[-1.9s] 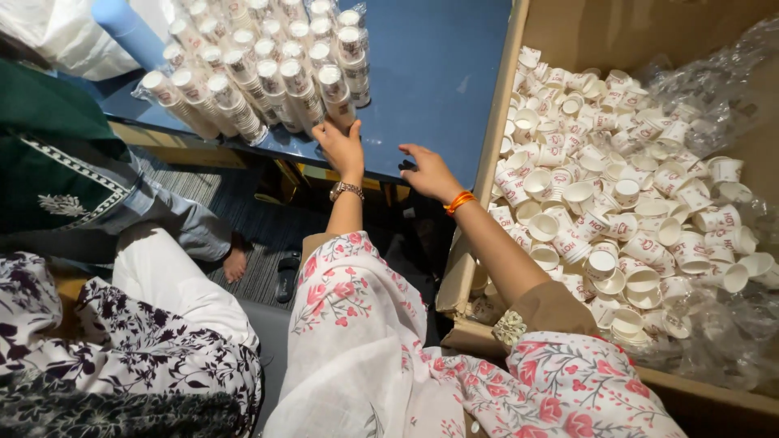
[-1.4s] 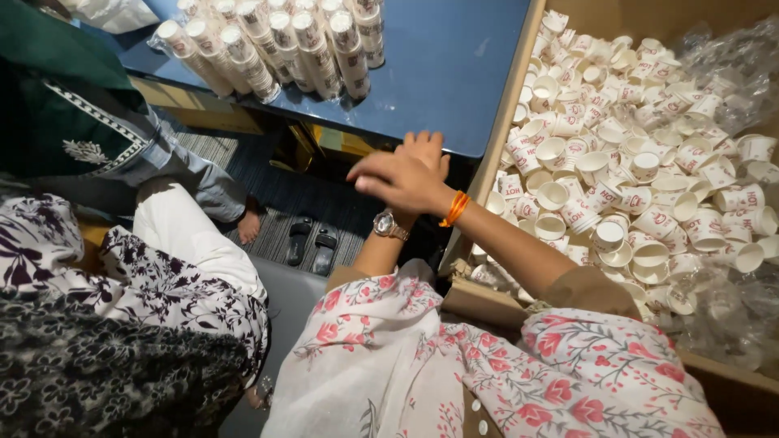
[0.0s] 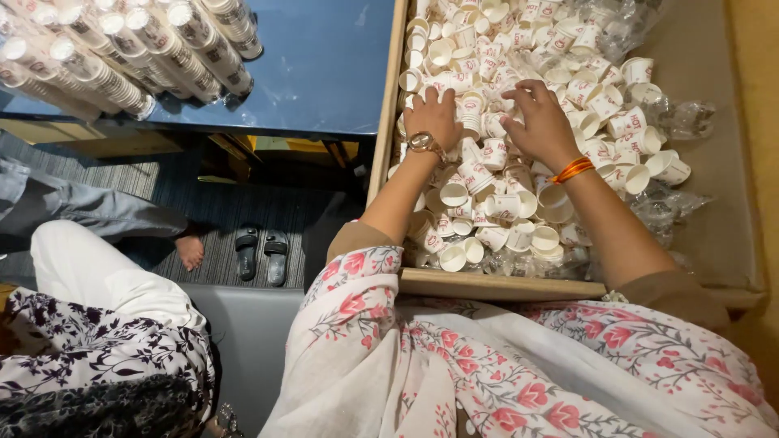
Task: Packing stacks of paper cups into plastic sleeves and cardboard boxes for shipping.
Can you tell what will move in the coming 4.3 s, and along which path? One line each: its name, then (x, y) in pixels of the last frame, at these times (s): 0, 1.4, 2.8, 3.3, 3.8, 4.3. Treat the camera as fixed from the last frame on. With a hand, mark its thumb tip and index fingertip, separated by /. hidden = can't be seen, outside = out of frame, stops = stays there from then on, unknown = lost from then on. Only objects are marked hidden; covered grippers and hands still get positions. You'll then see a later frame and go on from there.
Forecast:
stack of white paper cups: hidden (451, 77) (498, 110) (486, 110) (498, 104) (495, 110)
left hand: (459, 120)/(453, 97) (468, 84)/(437, 44) (505, 131)/(503, 84) (494, 127)/(483, 87) (492, 128)/(486, 82) (494, 132)/(492, 96)
right hand: (503, 119)/(504, 96) (481, 188)/(463, 143) (508, 95)/(497, 87) (500, 147)/(502, 120) (515, 113)/(518, 87) (504, 110)/(518, 93)

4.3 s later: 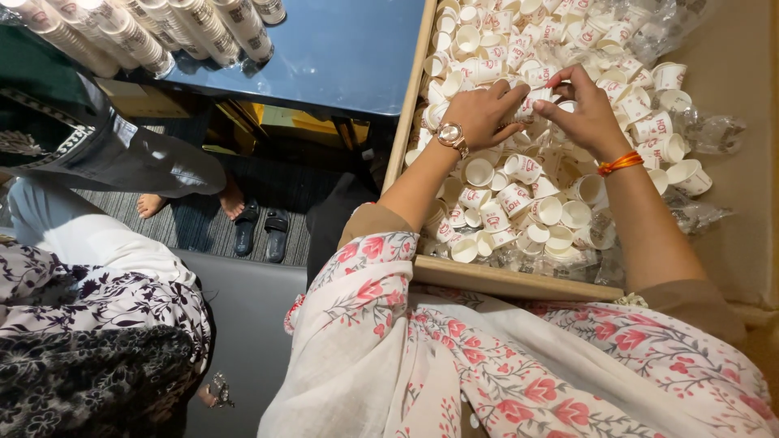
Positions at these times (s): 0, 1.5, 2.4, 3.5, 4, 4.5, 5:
stack of white paper cups: (526, 103) (531, 109) (529, 112) (509, 78) (539, 97) (535, 110) (536, 110)
left hand: (521, 127)/(525, 88) (534, 129)/(540, 81) (531, 134)/(534, 90) (519, 95)/(508, 44) (522, 121)/(543, 61) (522, 133)/(550, 76) (518, 133)/(547, 77)
right hand: (536, 104)/(552, 87) (558, 93)/(549, 107) (551, 80)/(549, 59) (545, 126)/(554, 103) (562, 94)/(552, 98) (575, 74)/(577, 53) (565, 82)/(580, 42)

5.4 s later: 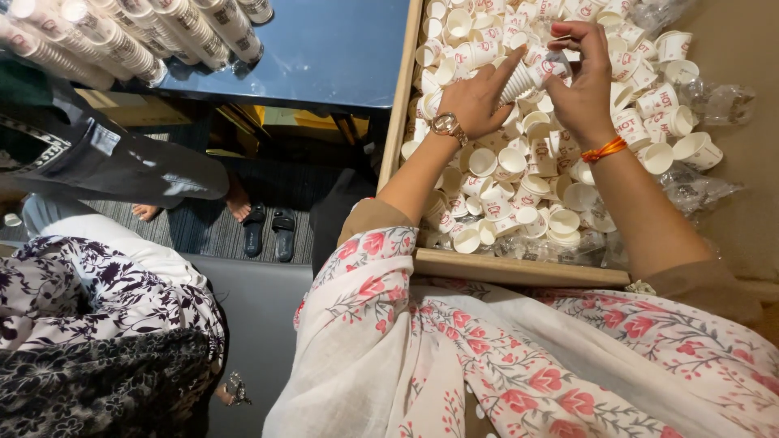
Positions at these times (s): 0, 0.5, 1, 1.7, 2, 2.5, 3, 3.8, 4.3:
stack of white paper cups: (525, 79) (530, 80) (495, 46) (515, 68) (532, 77) (474, 32) (480, 34) (537, 74) (540, 91)
white printed paper cup: hidden hidden hidden (580, 34) (556, 56) hidden hidden hidden hidden
white printed paper cup: hidden hidden hidden hidden hidden hidden (491, 163) (599, 67) (591, 78)
left hand: (509, 109)/(523, 46) (520, 110)/(529, 48) (511, 61)/(479, 5) (524, 85)/(508, 20) (530, 114)/(536, 40) (500, 46)/outside (503, 49)/outside (518, 105)/(535, 42) (511, 120)/(552, 68)
right hand: (545, 72)/(557, 34) (558, 59)/(562, 34) (515, 139)/(501, 113) (591, 34)/(596, 26) (560, 57)/(574, 40) (489, 159)/(486, 140) (504, 174)/(486, 140) (617, 48)/(573, 42) (614, 25)/(574, 55)

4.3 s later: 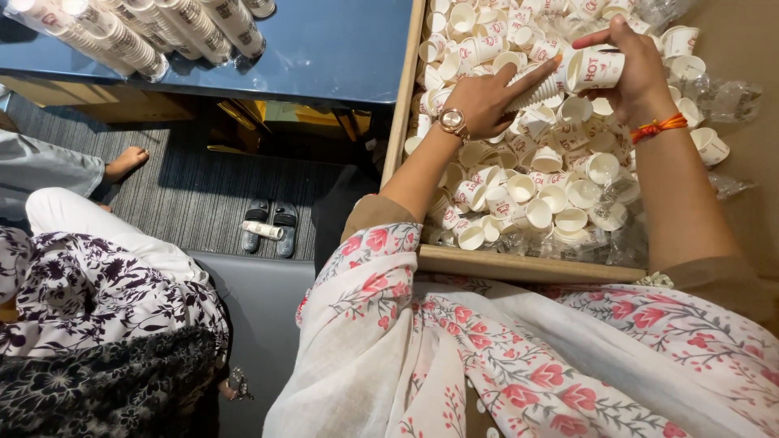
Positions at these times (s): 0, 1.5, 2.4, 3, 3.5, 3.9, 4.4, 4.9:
stack of white paper cups: (544, 84) (541, 70) (545, 58) (330, 62) (372, 23) (369, 41) (401, 36) (377, 16)
white printed paper cup: hidden hidden hidden hidden hidden (486, 122) (403, 7) outside
left hand: (515, 114)/(556, 61) (534, 104)/(546, 37) (545, 94)/(541, 22) (354, 53)/(353, 43) (353, 57)/(381, 39) (423, 103)/(431, 83) (422, 25)/outside (408, 2)/outside
right hand: (619, 16)/(578, 48) (608, 50)/(600, 38) (600, 36)/(557, 33) (452, 168)/(443, 142) (461, 167)/(460, 142) (475, 136)/(477, 111) (493, 117)/(490, 89) (500, 122)/(513, 131)

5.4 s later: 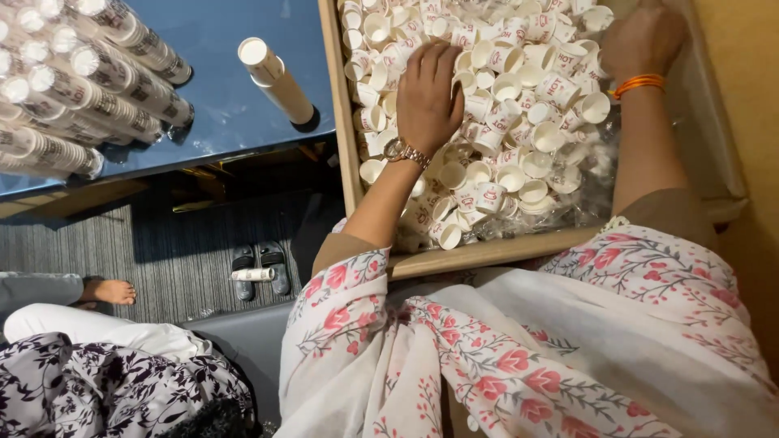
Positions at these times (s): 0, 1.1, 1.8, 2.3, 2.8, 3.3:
clear plastic sleeve: hidden (332, 153) (323, 108) (286, 6) (295, 9) (277, 66)
left hand: (454, 82)/(455, 43) (272, 108)/(287, 106) (239, 64)/(261, 77) (207, 40)/(230, 48) (240, 50)/(258, 61) (274, 99)/(277, 105)
right hand: (598, 31)/(608, 33) (325, 97)/(321, 103) (236, 78)/(234, 67) (294, 30)/(288, 20) (298, 63)/(300, 59) (310, 96)/(315, 93)

